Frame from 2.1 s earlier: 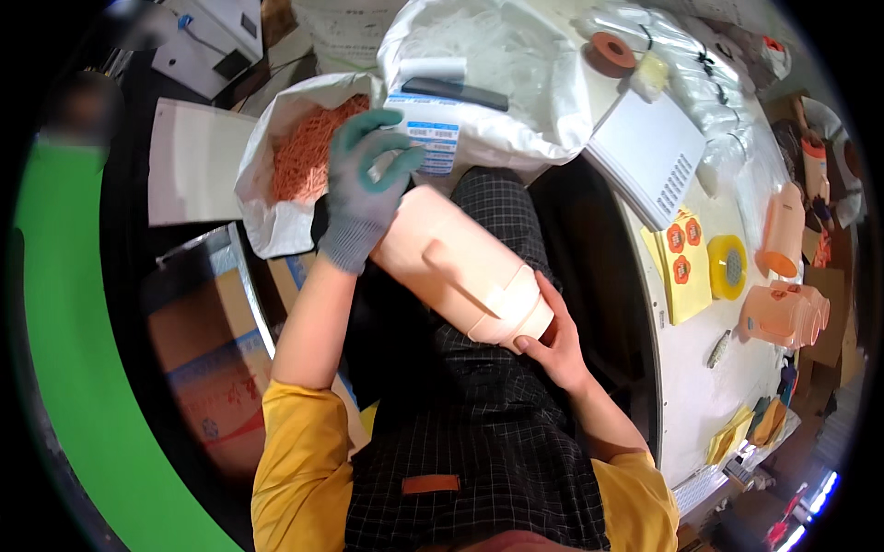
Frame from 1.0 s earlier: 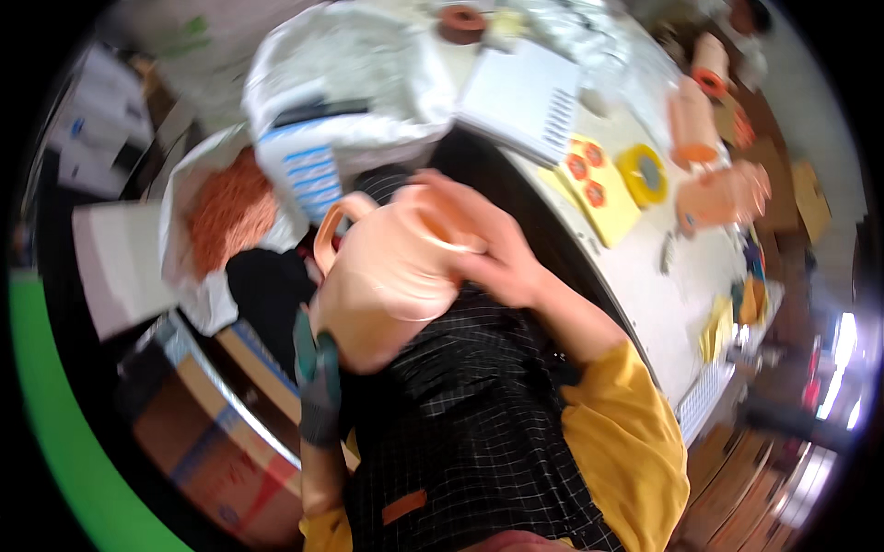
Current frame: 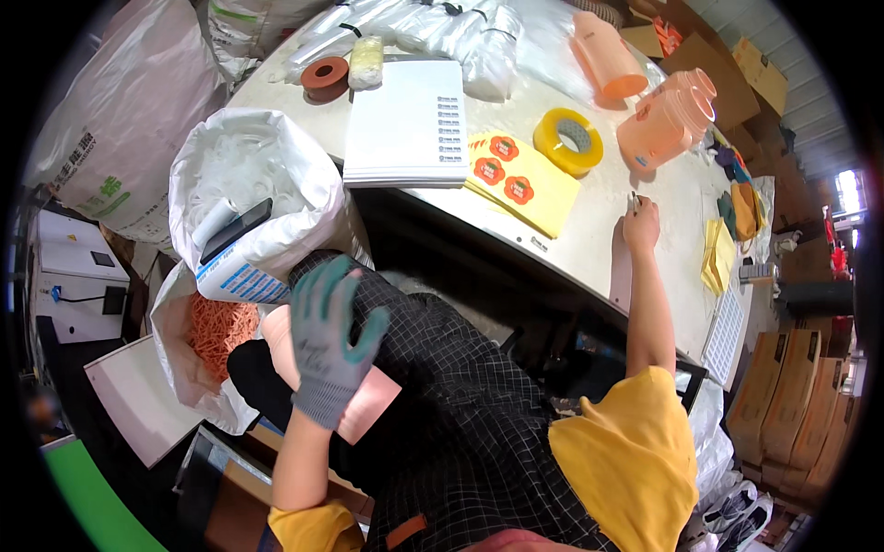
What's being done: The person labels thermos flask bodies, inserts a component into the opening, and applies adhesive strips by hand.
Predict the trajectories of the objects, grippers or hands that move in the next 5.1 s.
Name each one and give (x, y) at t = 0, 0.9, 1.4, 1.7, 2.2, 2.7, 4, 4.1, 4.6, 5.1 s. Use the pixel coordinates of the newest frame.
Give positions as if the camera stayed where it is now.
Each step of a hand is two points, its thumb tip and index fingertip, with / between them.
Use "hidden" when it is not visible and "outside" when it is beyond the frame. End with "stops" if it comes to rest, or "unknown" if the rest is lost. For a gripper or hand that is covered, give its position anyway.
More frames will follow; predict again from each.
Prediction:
peach thermos flask body: (338, 379) (338, 379) (297, 366) (316, 385) (310, 384) (320, 377) (310, 363) (310, 363) (310, 363) (319, 380)
small wrapped-handle knife: (634, 204) (476, 81) (347, 316) (320, 368) (308, 371) (309, 379) (521, 173) (523, 168) (494, 168) (334, 360)
orange flower sticker: (504, 148) (504, 148) (504, 148) (504, 148) (504, 148) (504, 148) (504, 148) (501, 146) (467, 158) (319, 359)
small clear logo label: hidden hidden (360, 310) (321, 373) (320, 370) (321, 371) hidden hidden hidden hidden
left hand: (378, 312)/(357, 268) (466, 205)/(451, 157) (382, 373)/(362, 357) (357, 397)/(332, 394) (357, 398)/(333, 393) (355, 391)/(328, 384) (514, 254)/(508, 191) (509, 257)/(506, 195) (511, 277)/(510, 223) (404, 422)/(343, 406)
right hand: (630, 205)/(635, 192) (474, 89)/(468, 82) (370, 307)/(355, 297) (349, 366)/(321, 363) (351, 361)/(324, 357) (350, 365)/(326, 353) (518, 176)/(520, 169) (516, 174)/(516, 164) (497, 184)/(486, 165) (374, 348)/(339, 348)

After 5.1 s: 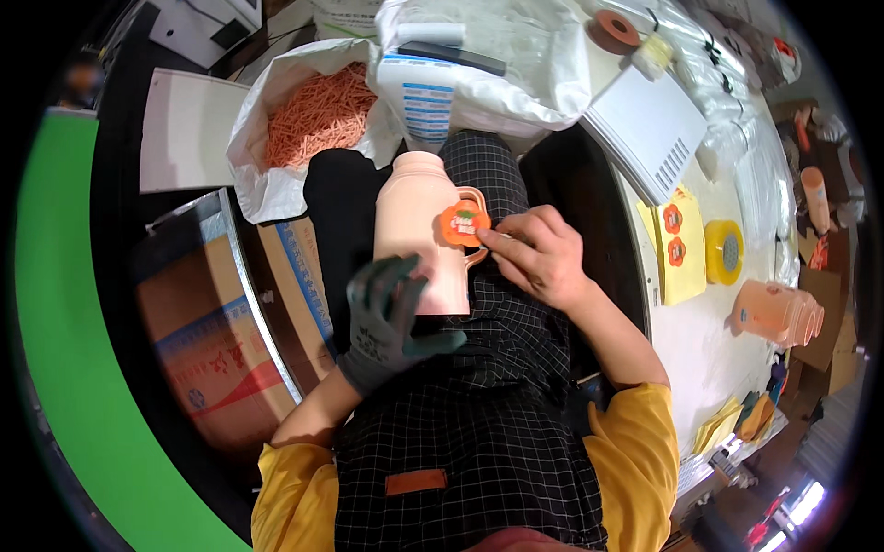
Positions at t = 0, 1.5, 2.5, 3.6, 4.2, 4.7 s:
peach thermos flask body: (420, 237) (548, 261) (773, 313) (772, 320) stops
small wrapped-handle knife: (495, 237) (624, 306) (736, 316) hidden hidden hidden
orange flower sticker: (464, 222) (508, 264) hidden hidden hidden hidden
left hand: (465, 336)/(431, 278) (465, 300)/(454, 257) (504, 309)/(516, 275) (498, 295)/(508, 273) stops
right hand: (499, 255)/(483, 229) (587, 302)/(591, 280) (731, 309)/(739, 328) (701, 314)/(717, 317) stops

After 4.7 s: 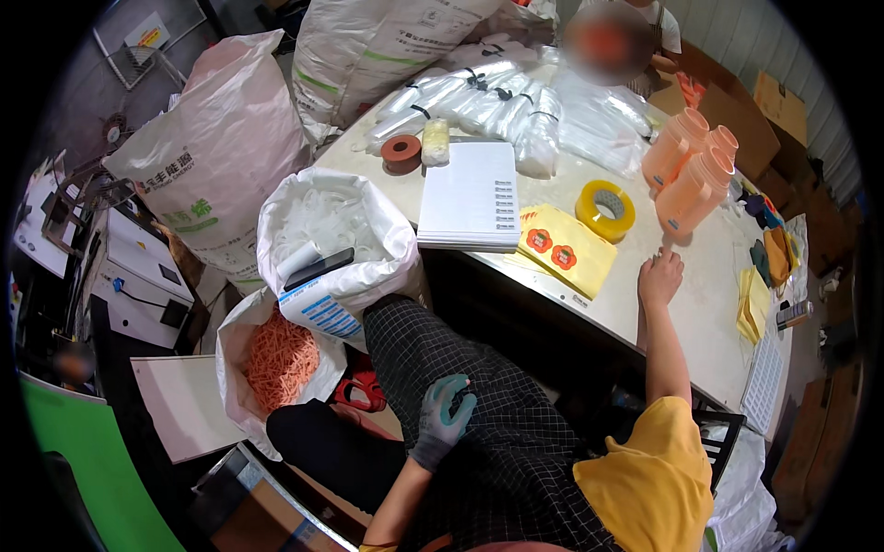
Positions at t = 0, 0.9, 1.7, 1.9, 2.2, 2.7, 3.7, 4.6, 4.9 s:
peach thermos flask body: hidden hidden (251, 493) (262, 481) (279, 480) (243, 475) (371, 402) (337, 417) (391, 410)
left hand: (473, 400)/(468, 381) (344, 409)/(325, 397) (276, 484)/(251, 493) (263, 478)/(250, 503) (271, 497)/(281, 517) (256, 496)/(249, 505) (397, 421)/(376, 409) (371, 424)/(302, 417) (432, 425)/(370, 402)
right hand: (651, 261)/(662, 248) (424, 388)/(413, 382) (436, 387)/(429, 385) (443, 383)/(436, 380) (442, 386)/(431, 383) (370, 430)/(351, 407) (383, 424)/(357, 380) (354, 313)/(341, 298) (352, 228)/(346, 228)

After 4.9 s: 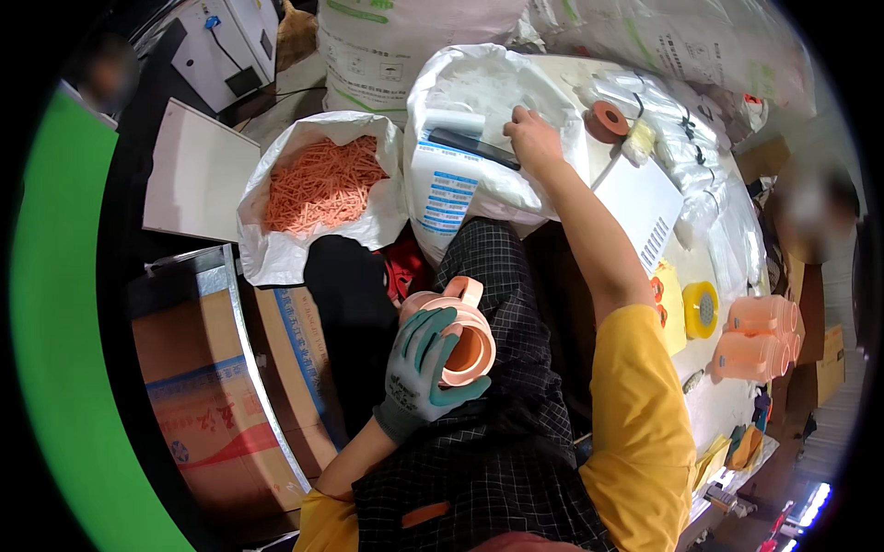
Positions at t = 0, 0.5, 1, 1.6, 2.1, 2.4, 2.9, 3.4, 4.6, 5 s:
peach thermos flask body: (450, 335) (444, 310) (437, 314) (444, 322) (451, 326) (448, 323) (455, 324) (439, 325) (461, 343) (435, 325)
blue and white barcode label: hidden hidden hidden hidden hidden hidden hidden hidden (447, 301) (383, 298)
translucent plastic ring insert: hidden (457, 309) (440, 326) (442, 336) (448, 339) (446, 334) (454, 336) (442, 331) (478, 363) hidden
left hand: (483, 378)/(456, 322) (468, 346)/(448, 303) (452, 343)/(432, 316) (430, 312)/(426, 306) (443, 313)/(445, 296) (433, 319)/(434, 306) (451, 316)/(453, 306) (409, 198)/(380, 159) (444, 312)/(433, 306) (372, 305)/(368, 300)
right hand: (515, 138)/(509, 133) (462, 325)/(465, 304) (452, 367)/(460, 339) (447, 365)/(464, 344) (456, 369)/(462, 343) (452, 362)/(467, 343) (456, 362)/(475, 347) (488, 260)/(501, 236) (522, 350)/(498, 343) (471, 417)/(495, 323)

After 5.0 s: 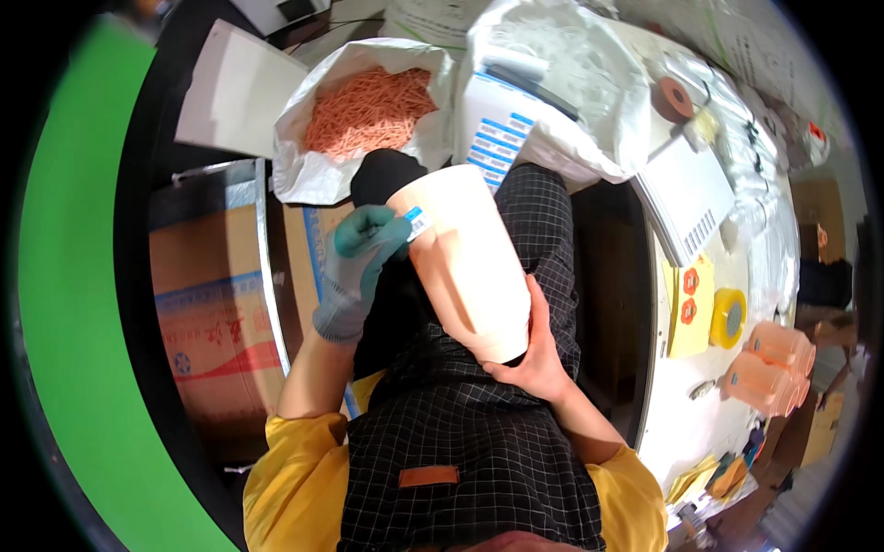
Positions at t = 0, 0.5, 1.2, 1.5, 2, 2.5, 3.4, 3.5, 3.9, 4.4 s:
peach thermos flask body: (466, 262) (451, 272) (453, 289) (462, 255) (470, 270) (477, 229) (468, 257) stops
small wrapped-handle knife: (702, 389) (702, 389) (702, 389) (702, 389) (726, 342) (713, 231) (515, 249) (508, 247) (501, 255) (509, 259)
small clear logo label: hidden hidden hidden (709, 214) (709, 214) (707, 217) (498, 237) (489, 240) (478, 248) (480, 248)
blue and white barcode label: (416, 221) (399, 237) hidden hidden hidden hidden hidden hidden hidden hidden
left hand: (403, 226)/(399, 221) (394, 240)/(383, 236) (412, 303)/(406, 272) (483, 272)/(478, 218) (552, 245)/(575, 195) (643, 266)/(671, 233) (467, 289)/(465, 270) (471, 297)/(464, 279) (467, 306)/(462, 287) (469, 303)/(469, 287)
right hand: (483, 366)/(527, 272) (478, 363)/(508, 286) (489, 212)/(506, 187) (641, 279)/(657, 271) (716, 339)/(726, 333) (701, 230)/(702, 228) (511, 263)/(512, 241) (502, 267)/(499, 242) (499, 273)/(489, 248) (500, 272)/(492, 248)

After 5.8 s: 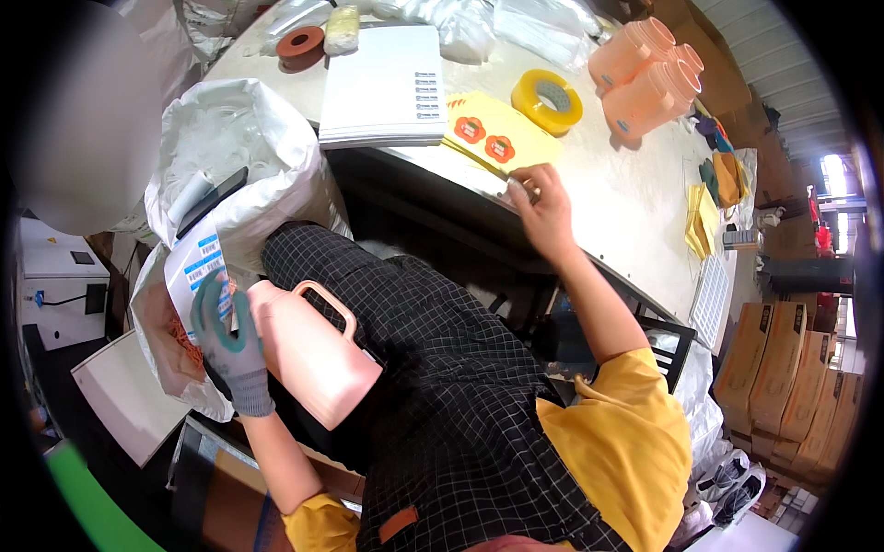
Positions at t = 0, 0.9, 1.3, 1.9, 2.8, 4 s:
peach thermos flask body: (312, 352) (312, 352) (312, 352) (312, 352) (312, 352) (294, 358)
small wrapped-handle knife: (517, 189) (502, 174) (519, 168) (515, 144) (544, 157) hidden
orange flower sticker: (500, 148) (500, 148) (500, 148) (500, 151) (512, 163) (299, 348)
left hand: (252, 290)/(234, 270) (482, 171)/(477, 145) (488, 165)/(480, 144) (487, 160)/(482, 139) (497, 177)/(494, 133) (343, 387)/(304, 373)
right hand: (512, 190)/(516, 180) (510, 181)/(514, 176) (519, 172)/(524, 166) (522, 138)/(526, 138) (522, 161)/(541, 159) (297, 328)/(307, 305)

